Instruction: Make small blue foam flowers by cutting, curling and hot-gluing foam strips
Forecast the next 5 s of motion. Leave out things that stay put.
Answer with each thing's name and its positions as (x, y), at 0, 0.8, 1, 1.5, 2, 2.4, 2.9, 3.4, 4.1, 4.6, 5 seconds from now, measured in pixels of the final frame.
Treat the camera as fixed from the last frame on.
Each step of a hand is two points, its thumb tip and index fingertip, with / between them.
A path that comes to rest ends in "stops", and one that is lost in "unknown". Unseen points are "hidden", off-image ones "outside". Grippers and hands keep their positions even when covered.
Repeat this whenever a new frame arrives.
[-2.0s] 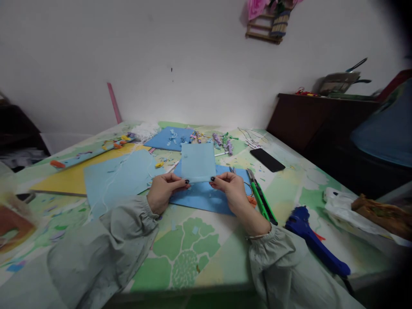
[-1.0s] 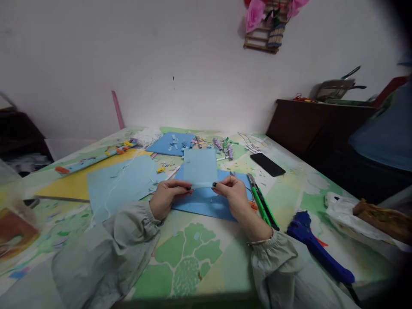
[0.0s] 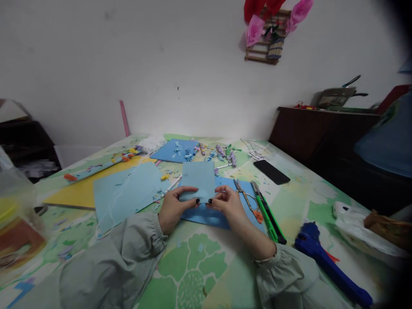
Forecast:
light blue foam square: (198, 181) (203, 186) (205, 185) (208, 183) (208, 183) (199, 178) (206, 184) (206, 183) (207, 184) (198, 177) (208, 183)
left hand: (201, 200)/(198, 191) (203, 207)/(202, 194) (202, 207)/(201, 192) (198, 204)/(201, 192) (199, 201)/(197, 196) (193, 196)/(191, 191) (204, 206)/(196, 178) (201, 203)/(194, 180) (195, 203)/(187, 187) (189, 197)/(180, 184) (194, 201)/(185, 188)
right hand: (209, 201)/(215, 193) (209, 208)/(208, 205) (211, 206)/(210, 204) (215, 204)/(214, 203) (216, 206)/(213, 201) (225, 199)/(224, 193) (205, 206)/(206, 201) (211, 205)/(211, 198) (215, 206)/(213, 192) (223, 198)/(224, 185) (214, 196)/(219, 200)

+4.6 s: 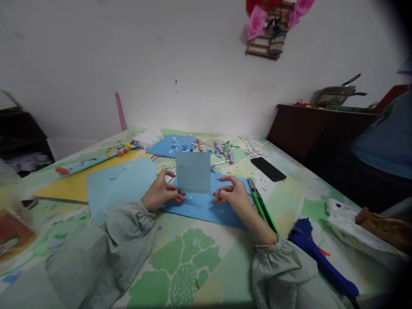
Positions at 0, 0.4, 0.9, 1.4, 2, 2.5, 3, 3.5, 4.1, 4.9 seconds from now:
light blue foam square: (194, 173) (204, 179) (220, 166) (199, 191) (195, 188) (189, 187) stops
green and black utility knife: (261, 204) (261, 204) (261, 204) (255, 187) (251, 175) (238, 193) (239, 191) (238, 191) (238, 193) (238, 195)
left hand: (185, 192)/(176, 179) (190, 196)/(181, 183) (200, 225)/(212, 208) (187, 193)/(189, 182) (191, 203)/(188, 204) (187, 198)/(184, 202) (186, 198)/(199, 198) (184, 197)/(200, 197) stops
right hand: (219, 193)/(220, 181) (210, 192)/(215, 195) (224, 179)/(228, 188) (244, 180)/(245, 179) (250, 181)/(251, 177) (235, 195)/(226, 188) (238, 196)/(222, 190) (237, 195)/(221, 190) (238, 197)/(222, 190) (237, 199)/(221, 193)

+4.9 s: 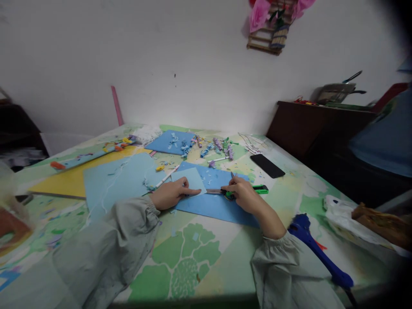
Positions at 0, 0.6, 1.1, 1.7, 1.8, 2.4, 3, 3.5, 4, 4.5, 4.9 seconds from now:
green and black utility knife: (239, 191) (237, 192) (236, 192) (235, 194) (235, 194) (234, 194) (231, 196) (237, 196) (230, 197) stops
left hand: (186, 192)/(202, 191) (186, 193)/(202, 192) (185, 193)/(199, 191) (182, 194)/(194, 196) (182, 195)/(194, 195) (182, 194)/(193, 195) (183, 195)/(192, 195) (186, 194)/(194, 190) (184, 196)/(190, 195) stops
right hand: (237, 195)/(220, 189) (236, 196)/(218, 191) (234, 196)/(217, 190) (234, 198)/(216, 191) (233, 198)/(216, 191) (233, 198)/(215, 192) (230, 199)/(212, 194) (235, 197)/(217, 190) (226, 201)/(211, 197) stops

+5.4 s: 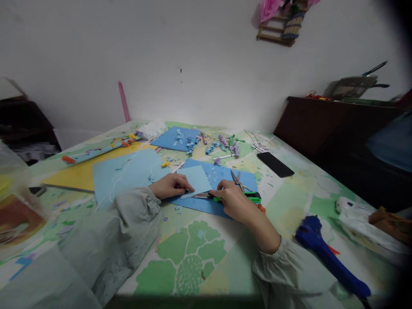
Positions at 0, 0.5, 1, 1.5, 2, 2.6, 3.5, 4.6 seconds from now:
narrow light blue foam strip: hidden hidden hidden hidden (199, 194) (196, 183) hidden (209, 184)
green and black utility knife: (229, 197) (227, 198) (224, 198) (225, 200) (240, 198) (229, 199) (239, 186) (255, 201)
left hand: (188, 192)/(195, 192) (187, 192)/(194, 192) (186, 192)/(195, 191) (187, 192)/(195, 190) (189, 198)/(191, 192) (187, 194)/(186, 191) (193, 194)/(191, 190) (200, 181)/(201, 182)
right hand: (226, 200)/(211, 197) (226, 201)/(207, 197) (222, 202)/(207, 201) (226, 202)/(208, 198) (233, 198)/(216, 192) (223, 201)/(208, 196) (239, 188)/(227, 177) (215, 189)/(213, 183)

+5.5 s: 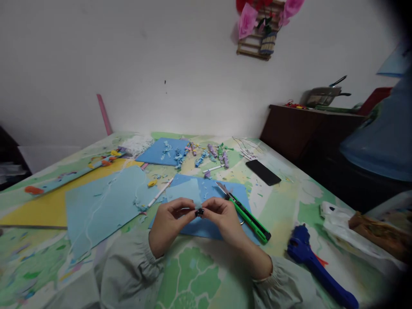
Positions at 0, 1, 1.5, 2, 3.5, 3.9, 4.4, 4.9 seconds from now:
narrow light blue foam strip: (200, 199) (201, 196) (202, 196) (201, 197) (197, 196) (194, 193) (192, 188) (195, 186)
green and black utility knife: (246, 215) (246, 215) (246, 215) (246, 215) (236, 201) (251, 210) stops
metal scissors with gold handles: (227, 197) (227, 197) (227, 197) (227, 197) (227, 197) (227, 197) (229, 206) (212, 205)
left hand: (198, 213)/(197, 210) (200, 214)/(198, 209) (200, 215)/(198, 210) (198, 216)/(198, 210) (200, 210)/(193, 213) (194, 204)/(189, 200) (192, 203)/(189, 197) (189, 201)/(186, 197)
right hand: (200, 212)/(201, 209) (203, 217)/(208, 215) (205, 219)/(209, 217) (203, 219)/(207, 215) (240, 202)/(241, 194) (234, 197)/(238, 194) (232, 208)/(238, 205) (210, 207)/(215, 207)

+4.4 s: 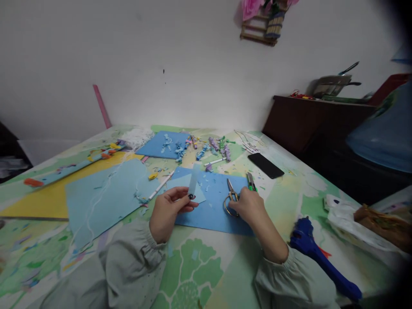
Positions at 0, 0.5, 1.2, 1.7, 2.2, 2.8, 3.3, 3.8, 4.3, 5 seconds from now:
narrow light blue foam strip: (194, 180) (197, 179) (205, 183) (205, 184) (205, 184) (200, 193) (203, 194) stops
metal scissors with gold handles: (232, 198) (221, 194) (210, 212) (208, 213) (209, 214) (213, 206) (216, 207) (218, 201) (217, 203) (214, 204)
left hand: (194, 195)/(190, 189) (191, 193)/(188, 189) (197, 199)/(196, 201) (197, 199)/(195, 201) (197, 199)/(195, 200) (199, 200)/(198, 202) (202, 207)/(207, 205) (208, 210)/(206, 210) (205, 208)/(204, 210) (202, 204)/(201, 206)
right hand: (235, 201)/(240, 198) (213, 199)/(217, 200) (201, 218)/(217, 222) (200, 218)/(216, 221) (199, 219)/(217, 221) (203, 207)/(215, 214) (205, 205)/(207, 210) (207, 201)/(208, 205) (207, 207)/(207, 206) (205, 205)/(211, 211)

